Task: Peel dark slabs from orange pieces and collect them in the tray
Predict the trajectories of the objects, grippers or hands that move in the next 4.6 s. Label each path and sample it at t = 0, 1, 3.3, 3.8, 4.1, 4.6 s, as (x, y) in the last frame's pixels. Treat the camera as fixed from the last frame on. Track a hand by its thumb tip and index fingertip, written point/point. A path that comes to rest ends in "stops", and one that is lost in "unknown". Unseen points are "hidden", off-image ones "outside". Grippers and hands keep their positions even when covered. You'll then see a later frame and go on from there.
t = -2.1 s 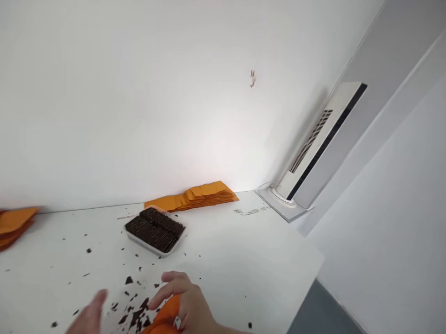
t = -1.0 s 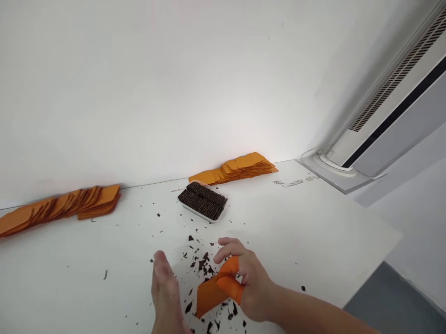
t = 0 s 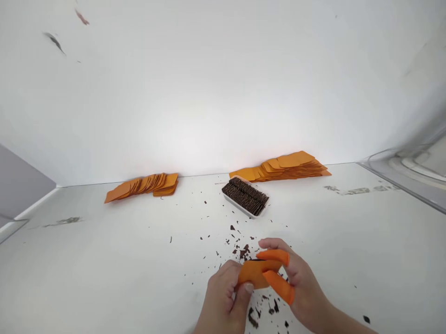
orange pouch: (255, 274) (252, 169) (253, 173) stops
orange pouch: (118, 192) (118, 192) (120, 194) (206, 230) (251, 259) (254, 275)
left hand: (249, 281)/(252, 292) (243, 283)/(247, 281) (123, 205)/(119, 204) (192, 226)/(197, 236) (244, 252)/(242, 262) (258, 272)/(260, 272)
right hand: (267, 268)/(260, 259) (251, 164)/(255, 163) unknown

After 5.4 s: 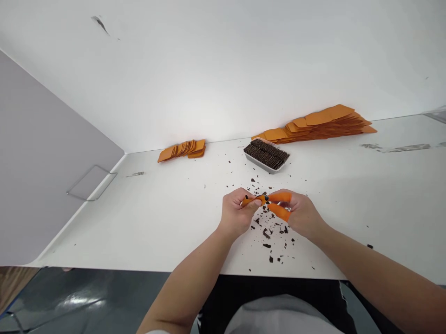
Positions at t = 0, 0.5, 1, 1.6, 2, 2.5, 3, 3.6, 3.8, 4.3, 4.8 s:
orange pouch: (255, 199) (271, 215) (272, 215) (275, 217) (271, 213) (275, 216) (275, 216) (276, 216) (276, 216) (276, 215) (263, 205)
thin dark slab: hidden hidden hidden hidden hidden hidden hidden (262, 144) (263, 144) (273, 135) hidden
left hand: (261, 200)/(254, 206) (272, 215)/(261, 222) (273, 219)/(257, 222) (276, 222)/(260, 224) (273, 219)/(258, 220) (276, 222)/(259, 223) (276, 221)/(260, 223) (276, 221)/(261, 224) (277, 221)/(262, 224) (275, 220)/(261, 223) (264, 204)/(255, 213)
right hand: (269, 205)/(266, 201) (293, 170)/(295, 163) (291, 159)/(288, 154) (284, 154)/(284, 148) (262, 147)/(266, 145) (262, 150)/(271, 149) unknown

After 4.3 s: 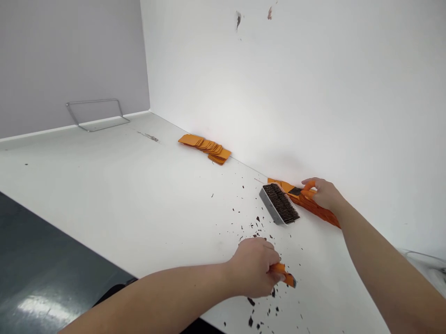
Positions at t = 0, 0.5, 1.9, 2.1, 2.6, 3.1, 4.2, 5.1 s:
orange pouch: (283, 274) (277, 255) (284, 260) (284, 259) (283, 261) (281, 264) (278, 264) (278, 268)
thin dark slab: (295, 191) hidden (312, 288) (312, 280) (307, 274) (308, 270) (297, 267) (288, 273)
left hand: (277, 277)/(266, 273) (278, 256)/(266, 260) (281, 262)/(287, 265) (282, 263)/(287, 265) (285, 264)/(285, 266) (285, 266)/(277, 270) (284, 267)/(278, 269) (283, 271)/(281, 271)

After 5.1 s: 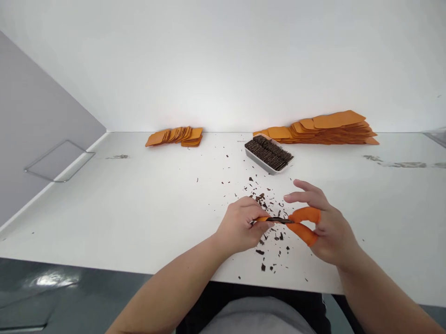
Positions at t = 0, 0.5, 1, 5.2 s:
orange pouch: (268, 220) (263, 212) (266, 211) (270, 194)
thin dark slab: (279, 220) (268, 210) hidden hidden
left hand: (273, 221)/(272, 221) (268, 213)/(269, 216) (268, 215)/(269, 216) (264, 204)/(257, 214)
right hand: (292, 219)/(292, 221) (275, 224)/(274, 202) (278, 211)/(270, 210) (278, 212)/(270, 203)

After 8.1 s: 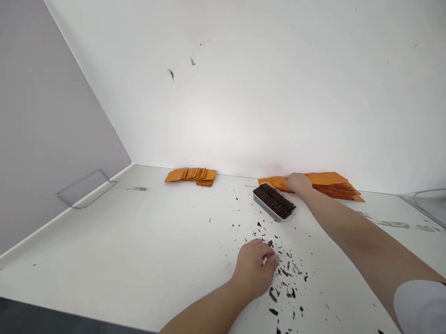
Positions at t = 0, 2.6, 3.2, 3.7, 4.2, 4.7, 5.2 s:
orange pouch: (174, 175) (175, 177) (169, 176) (276, 230) (274, 254) stops
left hand: (275, 257)/(278, 264) (178, 185)/(175, 183) (171, 181)/(173, 175) (275, 223)/(275, 230) (284, 255)/(287, 252) (280, 250)/(275, 253) (280, 255)/(274, 259)

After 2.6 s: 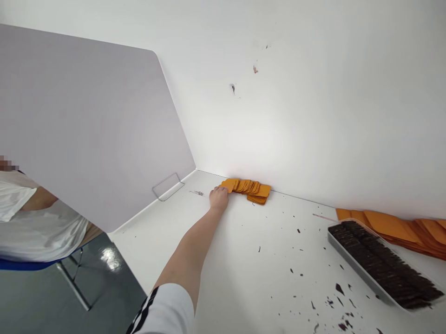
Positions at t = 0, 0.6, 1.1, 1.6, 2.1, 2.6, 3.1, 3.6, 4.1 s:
orange pouch: (228, 186) (222, 185) outside hidden outside outside outside outside outside
left hand: (229, 194)/(227, 191) (223, 190)/(226, 184) (396, 329)/(388, 333) outside outside outside outside outside outside

